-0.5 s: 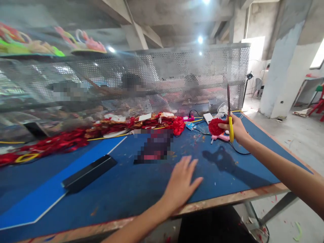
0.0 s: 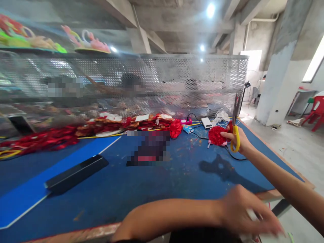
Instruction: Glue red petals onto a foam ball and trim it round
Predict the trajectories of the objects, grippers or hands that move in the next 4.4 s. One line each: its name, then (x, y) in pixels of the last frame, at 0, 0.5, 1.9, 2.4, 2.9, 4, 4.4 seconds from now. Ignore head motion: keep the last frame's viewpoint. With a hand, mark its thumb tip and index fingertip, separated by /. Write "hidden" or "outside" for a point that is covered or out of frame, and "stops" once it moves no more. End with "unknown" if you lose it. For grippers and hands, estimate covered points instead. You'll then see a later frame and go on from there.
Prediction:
scissors with yellow and red handles: (235, 125) (211, 141) (214, 146) stops
round red petal flower: (217, 136) (197, 150) (197, 161) stops
left hand: (269, 214)/(274, 223) (190, 140)/(200, 144) (187, 164)/(187, 158) (186, 165)/(187, 161) (195, 149)/(198, 153) (275, 224)/(273, 194) (238, 196)/(227, 202)
right hand: (219, 134)/(227, 131) (199, 148)/(207, 145) (210, 156)/(208, 150) unknown

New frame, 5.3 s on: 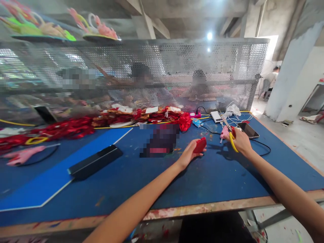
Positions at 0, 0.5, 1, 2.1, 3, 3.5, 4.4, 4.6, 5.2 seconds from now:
scissors with yellow and red handles: (230, 131) (226, 135) (221, 140) (228, 132) (228, 133) (222, 142) (220, 148) (221, 147) (215, 151)
round red petal flower: (200, 145) (192, 141) (189, 141) (191, 143) (189, 142) (194, 145) (194, 149) (195, 147) (198, 153)
left hand: (197, 140)/(204, 141) (185, 135)/(200, 136) (182, 134)/(196, 136) (188, 135)/(197, 138) (189, 136)/(193, 139) (201, 155)/(190, 140) (201, 161)/(189, 145) (201, 158)/(194, 142) (207, 152)/(203, 152)

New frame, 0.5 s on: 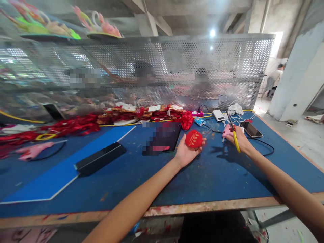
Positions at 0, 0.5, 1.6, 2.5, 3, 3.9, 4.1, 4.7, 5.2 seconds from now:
scissors with yellow and red handles: (228, 134) (223, 139) (230, 132) (230, 132) (224, 141) (222, 147) (222, 146) (217, 150) (214, 153)
round red petal flower: (194, 140) (190, 140) (193, 141) (191, 140) (196, 144) (196, 148) (196, 146) (199, 152) (199, 152)
left hand: (186, 134)/(201, 135) (184, 132)/(198, 135) (190, 134)/(199, 136) (191, 134)/(195, 138) (202, 154)/(192, 139) (203, 160)/(191, 144) (203, 157)/(196, 141) (209, 151)/(205, 151) (212, 154)/(205, 157)

